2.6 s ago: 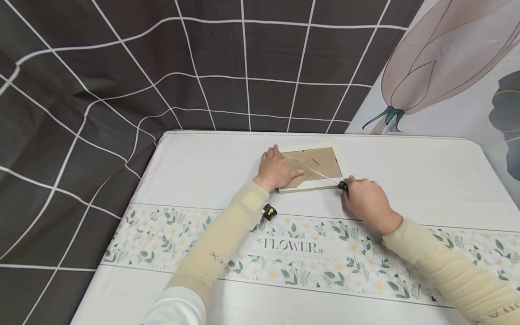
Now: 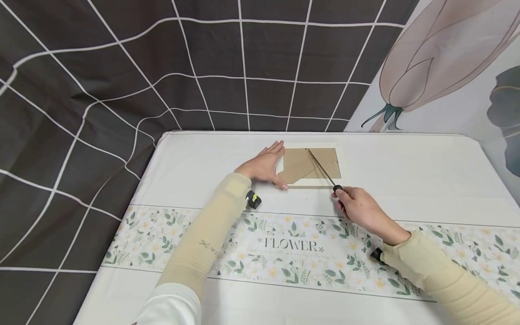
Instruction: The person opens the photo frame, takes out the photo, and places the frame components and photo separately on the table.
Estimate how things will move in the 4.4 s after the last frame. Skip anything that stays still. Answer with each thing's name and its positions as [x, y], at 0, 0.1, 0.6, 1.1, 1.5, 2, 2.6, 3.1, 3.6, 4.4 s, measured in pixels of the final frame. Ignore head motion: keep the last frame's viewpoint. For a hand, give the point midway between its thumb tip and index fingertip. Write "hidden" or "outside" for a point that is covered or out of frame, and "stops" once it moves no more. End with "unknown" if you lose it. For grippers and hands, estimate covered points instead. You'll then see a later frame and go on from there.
black and yellow screwdriver: [332, 181] [332, 182] [329, 182] [328, 182] [326, 182] [321, 184] [318, 185] stops
right hand: [340, 197] [339, 196] [335, 195] [334, 196] [332, 196] [325, 198] [320, 198] stops

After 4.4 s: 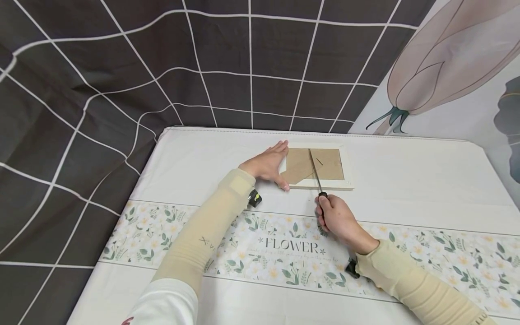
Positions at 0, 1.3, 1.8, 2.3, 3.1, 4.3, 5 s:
black and yellow screwdriver: [320, 187] [321, 186] [321, 185] [321, 184] [336, 181] [377, 173] [416, 175]
right hand: [323, 201] [323, 199] [322, 197] [323, 197] [338, 195] [388, 183] [431, 187]

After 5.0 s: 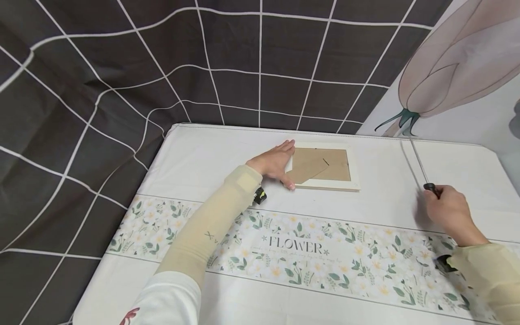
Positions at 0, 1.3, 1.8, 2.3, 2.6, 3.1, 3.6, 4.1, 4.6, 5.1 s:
black and yellow screwdriver: [426, 179] hidden hidden hidden [441, 188] stops

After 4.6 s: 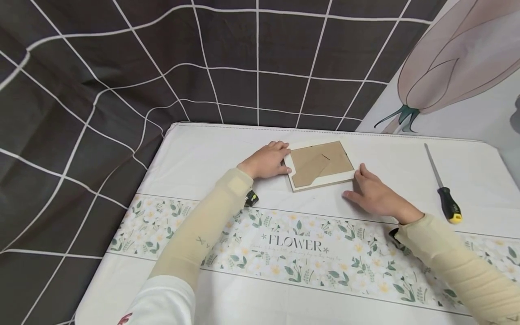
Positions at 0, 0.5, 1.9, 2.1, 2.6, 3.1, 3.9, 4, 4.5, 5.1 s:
left hand: [295, 159] [292, 167] [296, 190] [299, 193] [306, 197] [308, 196] [293, 187] [286, 177] [288, 182] [299, 190]
right hand: [355, 182] [354, 177] [346, 156] [344, 153] [339, 151] [337, 149] [338, 139] [340, 137] [339, 138] [335, 141]

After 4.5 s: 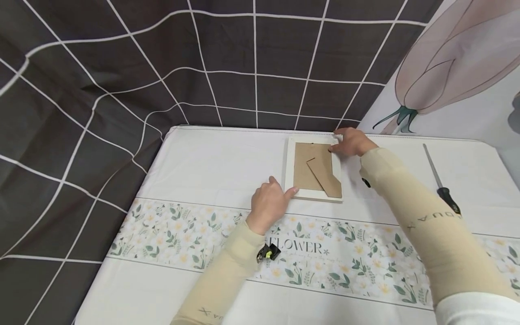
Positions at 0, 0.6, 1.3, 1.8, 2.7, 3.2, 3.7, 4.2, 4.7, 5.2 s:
light wooden photo frame: [314, 168] [313, 168] [313, 167] [312, 162] [311, 157] stops
left hand: [287, 184] [298, 192] [295, 190] [291, 184] [287, 175] [289, 172] [293, 167] [295, 167] [297, 167] [299, 168]
right hand: [337, 139] [334, 142] [335, 142] [336, 138] [334, 138] [332, 139] [330, 139] [329, 139] [334, 125] [327, 111]

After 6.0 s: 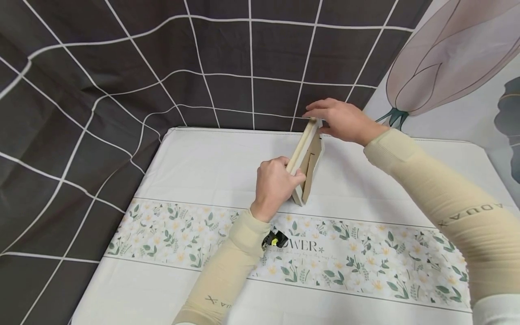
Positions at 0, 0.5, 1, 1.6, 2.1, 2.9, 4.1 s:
light wooden photo frame: [306, 160] [308, 162] [309, 161] [309, 154] stops
left hand: [300, 172] [303, 172] [305, 170] [304, 165] [310, 161] [285, 157] [294, 174]
right hand: [317, 125] [321, 127] [329, 127] [329, 127] [327, 125] [327, 117] [333, 117]

